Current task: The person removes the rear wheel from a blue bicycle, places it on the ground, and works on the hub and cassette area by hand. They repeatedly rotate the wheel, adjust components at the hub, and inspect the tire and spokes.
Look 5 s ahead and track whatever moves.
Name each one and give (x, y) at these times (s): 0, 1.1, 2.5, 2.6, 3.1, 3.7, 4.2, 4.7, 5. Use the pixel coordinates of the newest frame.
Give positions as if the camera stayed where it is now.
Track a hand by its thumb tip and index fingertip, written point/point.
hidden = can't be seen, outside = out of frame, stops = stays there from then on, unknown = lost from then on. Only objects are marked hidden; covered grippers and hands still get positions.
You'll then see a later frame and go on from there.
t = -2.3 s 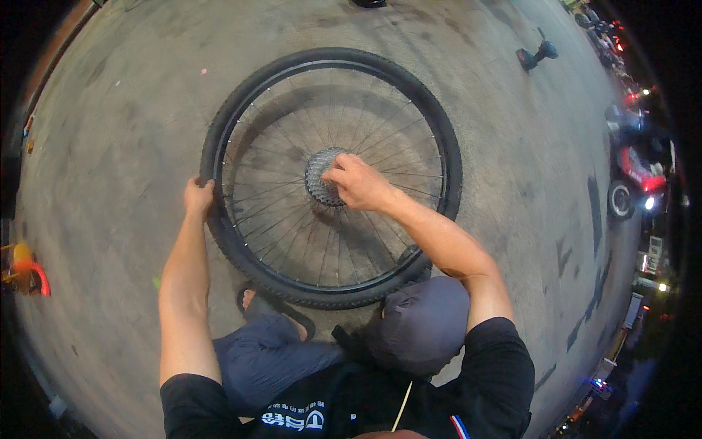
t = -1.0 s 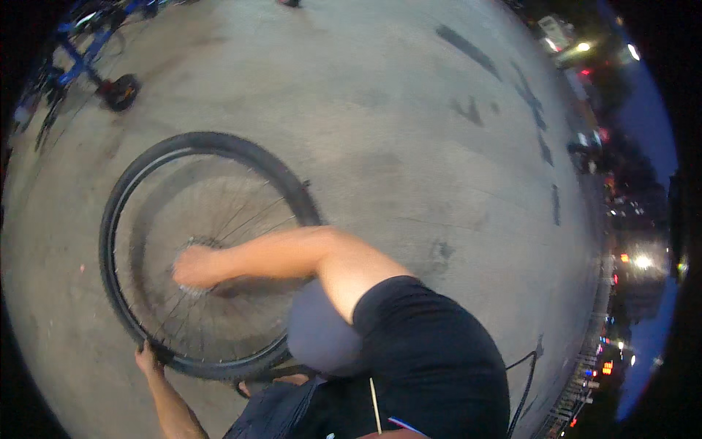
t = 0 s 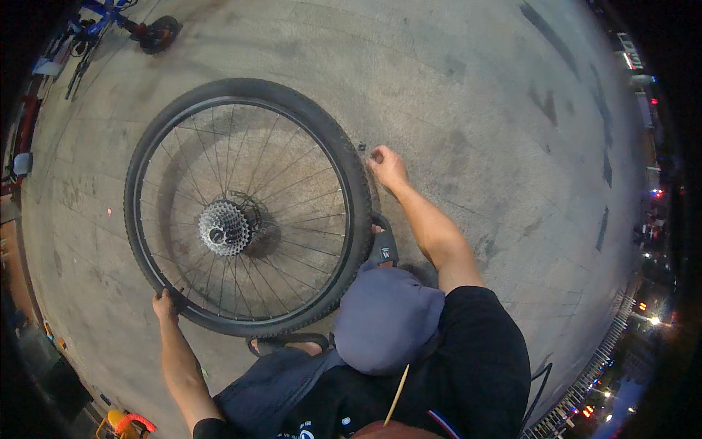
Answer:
bicycle rear wheel with cassette: (244, 211) (255, 210) (258, 214) (256, 213) (256, 211) (252, 208) (241, 211) (246, 198) (253, 194)
small dark axle nut: (370, 160) hidden hidden hidden hidden (384, 175) stops
thin metal hand tool: hidden hidden hidden hidden (226, 239) (225, 251) (221, 255) (225, 251) (228, 253)
left hand: (166, 288)/(164, 289) (172, 284)/(170, 286) (196, 237)/(193, 233) (210, 231)/(208, 228) (228, 239)/(224, 245) (222, 247)/(220, 256) (222, 255)/(220, 257) (228, 251)/(221, 251) (231, 253)/(223, 251)
right hand: (369, 162)/(375, 153) (384, 147)/(385, 137) (375, 140)/(360, 143) (367, 146)/(356, 145) (364, 159)/(367, 139) (357, 159)/(358, 125) (343, 162)/(335, 118) (346, 168)/(341, 121) (346, 172)/(345, 124)

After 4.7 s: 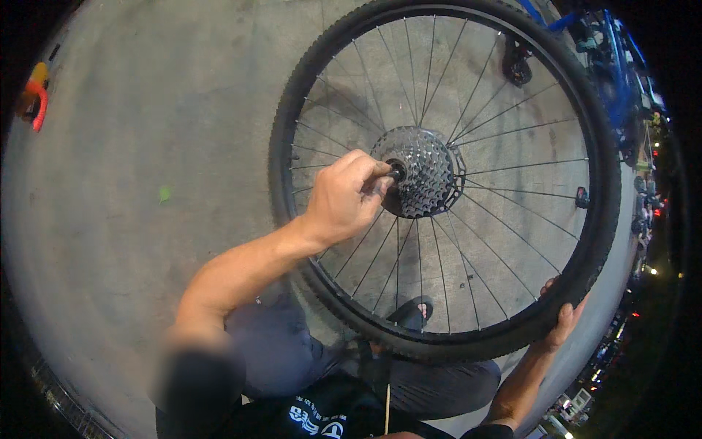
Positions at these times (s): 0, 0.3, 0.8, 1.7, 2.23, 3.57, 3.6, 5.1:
thin metal hand tool: (384, 176) (381, 182) (365, 190) (361, 195) hidden hidden hidden (379, 185)
left hand: (384, 181)/(382, 169) (382, 187)/(384, 172) (377, 188)/(380, 166) (385, 207)/(377, 155) (392, 209)/(382, 159) (390, 188)/(389, 169) (390, 188)/(389, 169) (381, 189)/(380, 174)
right hand: (567, 307)/(578, 273) (568, 311)/(578, 278) (569, 318)/(581, 285) stops

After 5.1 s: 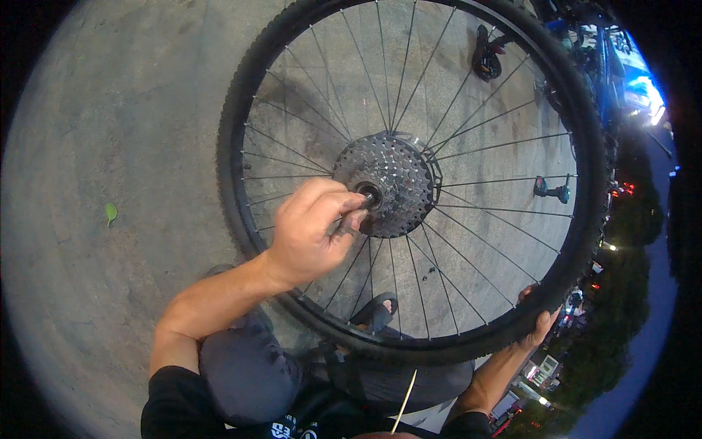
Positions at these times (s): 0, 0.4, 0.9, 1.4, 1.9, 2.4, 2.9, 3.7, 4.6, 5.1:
bicycle rear wheel with cassette: (401, 182) (403, 179) (404, 177) (406, 180) (408, 181) (408, 183) (404, 187) (387, 181) (384, 185) (379, 185)
left hand: (354, 214)/(355, 199) (359, 217)/(361, 202) (358, 222)/(365, 200) (366, 215)/(371, 197) (365, 220)/(368, 203) (365, 223)/(370, 203) (347, 259)/(352, 238) (227, 174)/(200, 165) (228, 170)/(195, 160) (220, 174)/(190, 162)
right hand: (544, 317)/(552, 285) (545, 314)/(553, 282) (545, 308)/(551, 277) (546, 311)/(552, 281) (546, 315)/(553, 283) (545, 319)/(553, 287) (544, 321)/(554, 287) (545, 303)/(550, 272) (542, 297)/(541, 272) (537, 292)/(538, 267)

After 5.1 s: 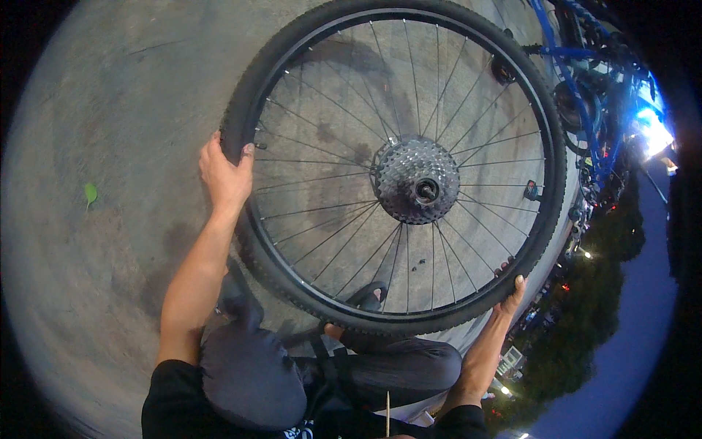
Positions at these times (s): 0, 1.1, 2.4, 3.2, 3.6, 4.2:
left hand: (247, 146)/(215, 132) (243, 147)/(213, 133) (400, 201)/(414, 190) (397, 204)/(402, 190) (394, 203)/(400, 191) (390, 202)/(394, 192)
right hand: (520, 277)/(521, 257) (521, 279)/(523, 259) (525, 285)/(529, 265) (526, 292)/(530, 268) stops

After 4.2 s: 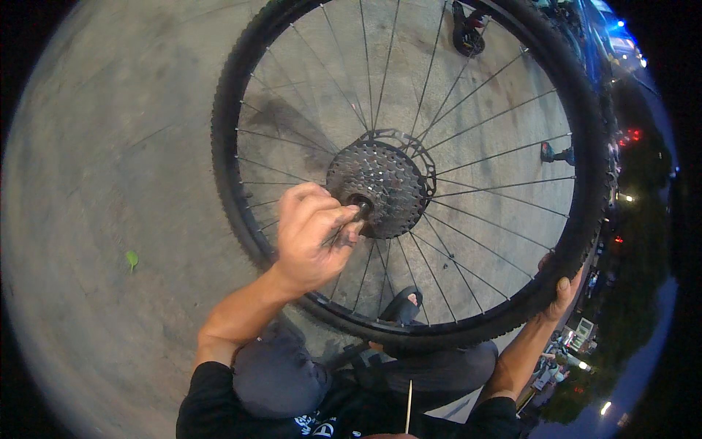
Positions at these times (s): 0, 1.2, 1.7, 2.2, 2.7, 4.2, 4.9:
thin metal hand tool: (341, 228) (346, 223) (336, 222) (372, 269) (392, 297) (393, 323) (392, 324)
left hand: (353, 221)/(349, 210) (356, 217)/(354, 203) (349, 216)/(343, 203) (382, 269)/(377, 258) (398, 298)/(397, 284) (401, 322)/(398, 308) (398, 326)/(399, 311)
right hand: (564, 281)/(569, 247) (567, 276)/(571, 241) (567, 273)/(571, 240) (568, 273)/(571, 240) (567, 275)/(572, 242) (564, 264)/(562, 239) (563, 262)/(557, 238)

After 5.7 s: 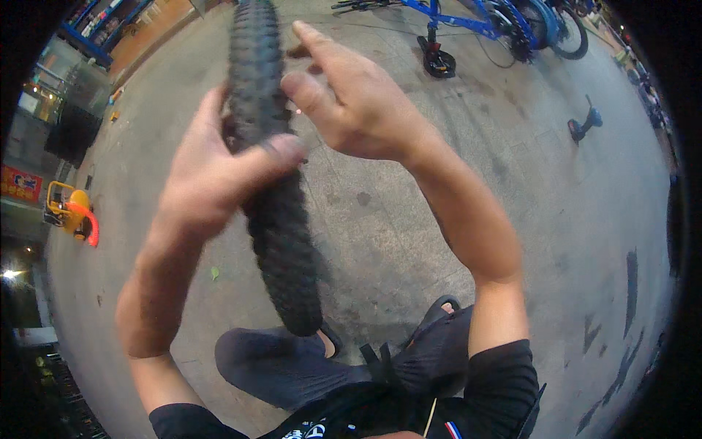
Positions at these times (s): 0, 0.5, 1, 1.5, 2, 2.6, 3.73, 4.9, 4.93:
bicycle rear wheel with cassette: (269, 165) (326, 142) (342, 157) (321, 154) (326, 163) (316, 162) (396, 122) (463, 137) (463, 136)
left hand: (295, 136)/(258, 86) outside/(267, 4) (198, 100)/(227, 82) (202, 107)/(206, 101) (173, 129)/(171, 115) (168, 132)/(162, 118) (300, 176)/(297, 165) (356, 241)/(359, 235) (356, 241)/(359, 235)
right hand: (303, 86)/(309, 33) (525, 416)/(516, 414) outside/(508, 428) (413, 217)/(407, 211) (432, 143)/(427, 138) (440, 187)/(438, 194) (487, 221)/(556, 147) (570, 245)/(582, 201) (569, 245)/(582, 201)

